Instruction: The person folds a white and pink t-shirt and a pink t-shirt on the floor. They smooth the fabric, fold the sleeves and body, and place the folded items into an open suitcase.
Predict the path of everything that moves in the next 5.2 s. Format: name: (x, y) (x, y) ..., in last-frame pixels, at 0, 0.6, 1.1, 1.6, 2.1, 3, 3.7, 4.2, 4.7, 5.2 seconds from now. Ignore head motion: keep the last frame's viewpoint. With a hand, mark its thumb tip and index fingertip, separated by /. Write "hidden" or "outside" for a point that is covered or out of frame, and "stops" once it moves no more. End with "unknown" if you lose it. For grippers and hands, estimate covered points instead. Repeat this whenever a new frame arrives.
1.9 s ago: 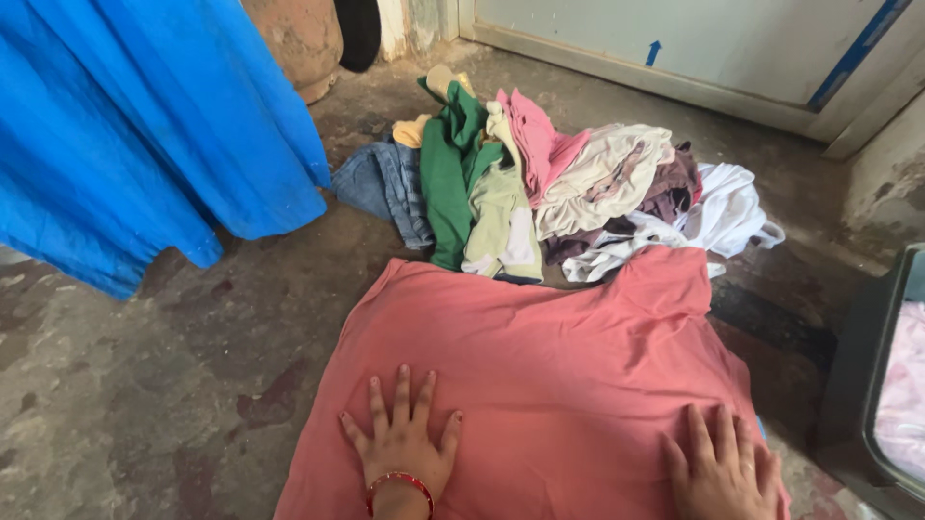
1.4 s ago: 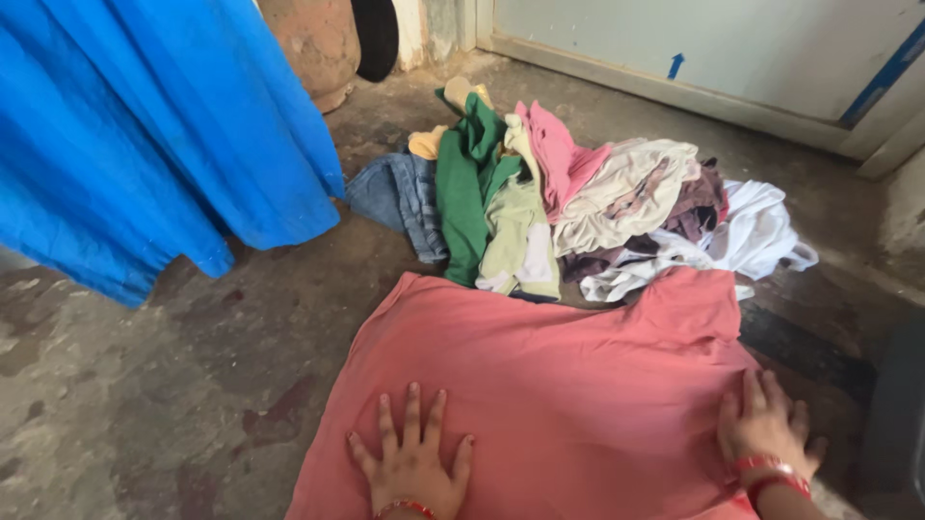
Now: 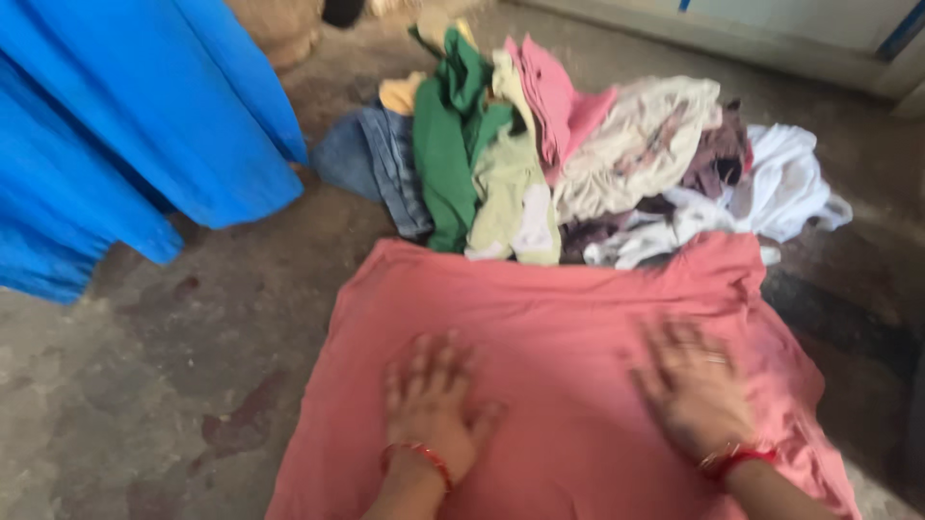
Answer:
left hand: (495, 401)/(475, 340) (465, 376)/(443, 332) (710, 441)/(684, 396) (731, 427)/(679, 382) (735, 434)/(687, 382) (747, 411)/(685, 377) (743, 428)/(727, 412) (484, 434)/(462, 378) (425, 425)/(390, 375) (436, 442)/(445, 388)
right hand: (633, 364)/(647, 309) (625, 453)/(634, 397) (648, 451)/(658, 400) (651, 463)/(646, 391) (653, 469)/(639, 406) (645, 468)/(639, 399) (642, 465)/(631, 401) (660, 430)/(664, 364) (697, 439)/(719, 374) (675, 506)/(667, 483)

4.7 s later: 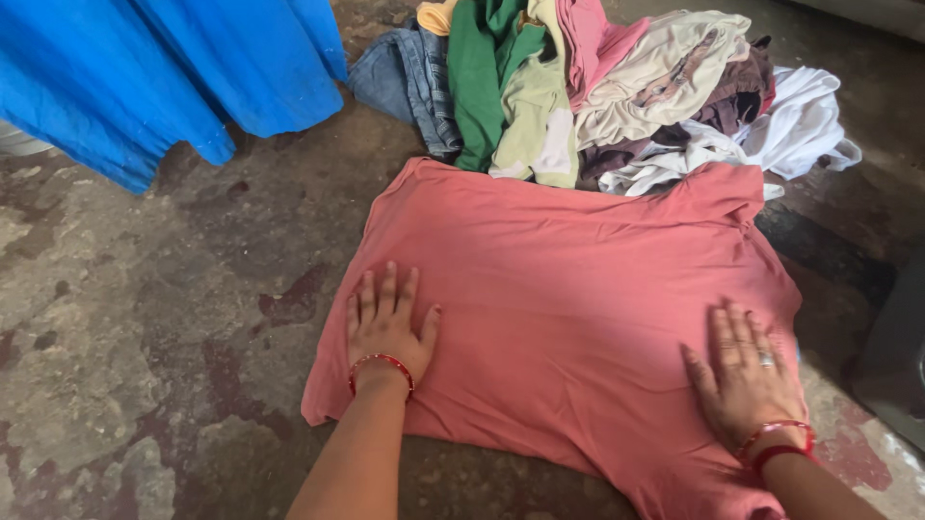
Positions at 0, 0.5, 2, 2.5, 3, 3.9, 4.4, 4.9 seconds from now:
salmon pink t-shirt: (556, 315) (556, 315) (553, 299) (567, 289) (564, 280) (557, 276) (556, 280) (563, 281)
left hand: (443, 309)/(417, 264) (450, 327)/(463, 285) (409, 322)/(417, 316) (415, 260)/(424, 243) (459, 307)/(439, 281) (466, 303)/(422, 224) (425, 269)/(386, 224) (396, 267)/(368, 253)
right hand: (683, 353)/(715, 302) (652, 412)/(648, 396) (748, 358)/(748, 354) (779, 319)/(792, 315) (669, 359)/(680, 305) (664, 334)/(690, 289) (665, 331)/(688, 288) (729, 322)/(809, 322)

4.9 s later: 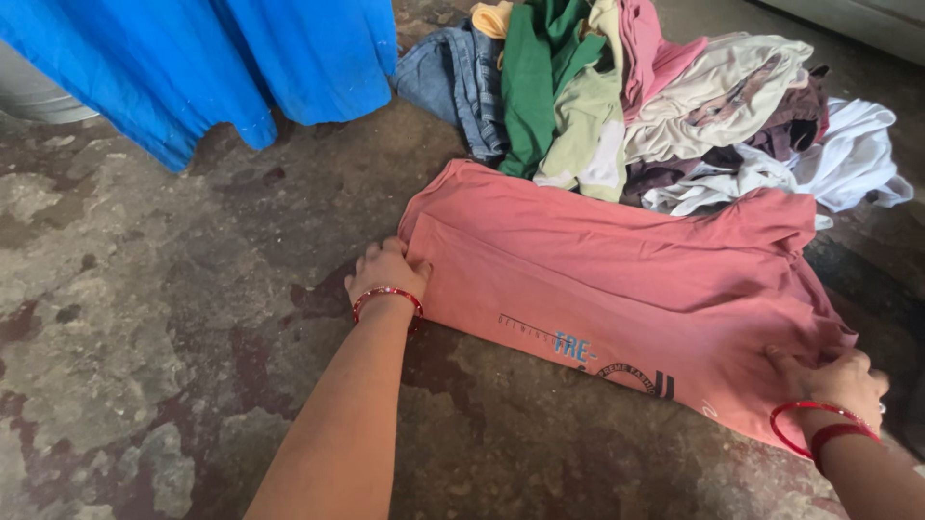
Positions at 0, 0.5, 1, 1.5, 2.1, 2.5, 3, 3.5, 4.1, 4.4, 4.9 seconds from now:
salmon pink t-shirt: (610, 299) (602, 299) (614, 299) (608, 305) (611, 306) (593, 337) (591, 342) (590, 350) (580, 344) (580, 344) (590, 337)
left hand: (428, 267)/(399, 250) (420, 262)/(399, 261) (430, 276)/(400, 248) (422, 254)/(408, 243) (435, 259)/(418, 213) (386, 301)/(387, 268) (376, 349)/(366, 310) (448, 360)/(448, 338) (496, 375)/(494, 314) (496, 377)/(495, 314) (501, 363)/(498, 306)
right hand: (763, 354)/(847, 362) (801, 363)/(802, 394) (811, 376)/(807, 399) (805, 381)/(798, 400) (801, 388)/(796, 404) (798, 400)/(793, 413) (795, 403)/(793, 412) (720, 439)/(724, 383) (705, 402)/(703, 342) (703, 388)/(698, 331) (736, 367)/(739, 327)

